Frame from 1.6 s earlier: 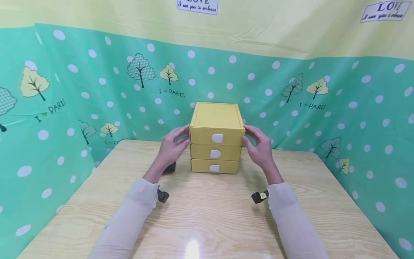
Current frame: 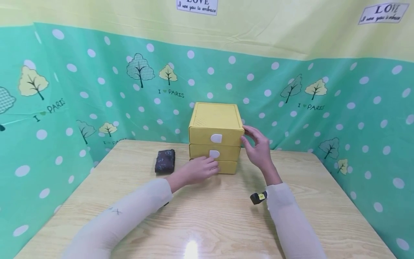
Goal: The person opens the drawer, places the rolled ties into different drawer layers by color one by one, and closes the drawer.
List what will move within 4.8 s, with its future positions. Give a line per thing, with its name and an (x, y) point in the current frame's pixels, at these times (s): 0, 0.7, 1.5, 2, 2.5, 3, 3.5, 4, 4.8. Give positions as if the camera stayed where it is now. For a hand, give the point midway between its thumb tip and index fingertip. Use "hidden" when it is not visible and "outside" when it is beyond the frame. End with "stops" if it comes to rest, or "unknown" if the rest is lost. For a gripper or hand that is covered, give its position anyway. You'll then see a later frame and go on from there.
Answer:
yellow drawer with white tab: (215, 167) (215, 167) (215, 168) (215, 169) (214, 170) (214, 170) (215, 172) (214, 173) (214, 175)
left hand: (213, 170) (215, 172) (213, 170) (212, 172) (212, 173) (214, 176) (214, 177) (214, 180) (213, 184)

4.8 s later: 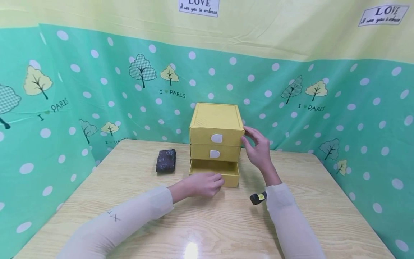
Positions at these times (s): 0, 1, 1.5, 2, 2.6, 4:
left hand: (213, 183) (215, 188) (215, 190) (214, 193) (214, 196) (212, 199)

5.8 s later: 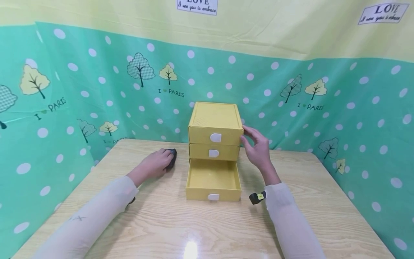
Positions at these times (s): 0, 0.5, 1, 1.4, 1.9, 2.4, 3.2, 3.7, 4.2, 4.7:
dark patterned rolled tie: (168, 159) (171, 154) (170, 147) (172, 147) (181, 152) (198, 156) (209, 167) (210, 172) stops
left hand: (166, 162) (168, 157) (166, 151) (170, 152) (181, 156) (197, 162) (209, 171) (211, 172) (212, 177) (214, 180)

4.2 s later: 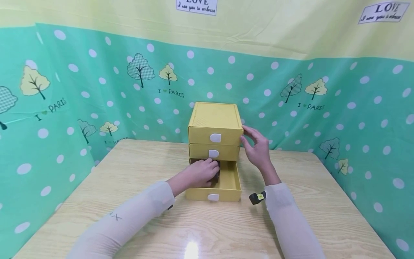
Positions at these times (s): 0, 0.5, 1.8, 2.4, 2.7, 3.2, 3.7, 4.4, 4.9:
left hand: (212, 177) (214, 180) (223, 194) (216, 208) (213, 208) (213, 203) (213, 202) (212, 198) (213, 195)

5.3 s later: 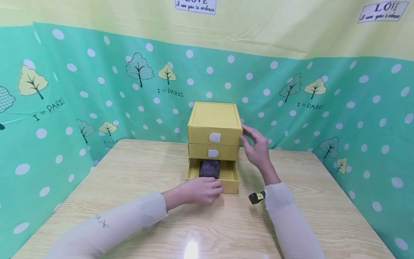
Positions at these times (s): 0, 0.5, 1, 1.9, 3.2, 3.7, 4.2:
yellow drawer with white tab: (213, 177) (213, 176) (213, 174) (213, 172) (213, 169) stops
left hand: (212, 192) (212, 189) (213, 186) (213, 179) (212, 177) (211, 174) (211, 172)

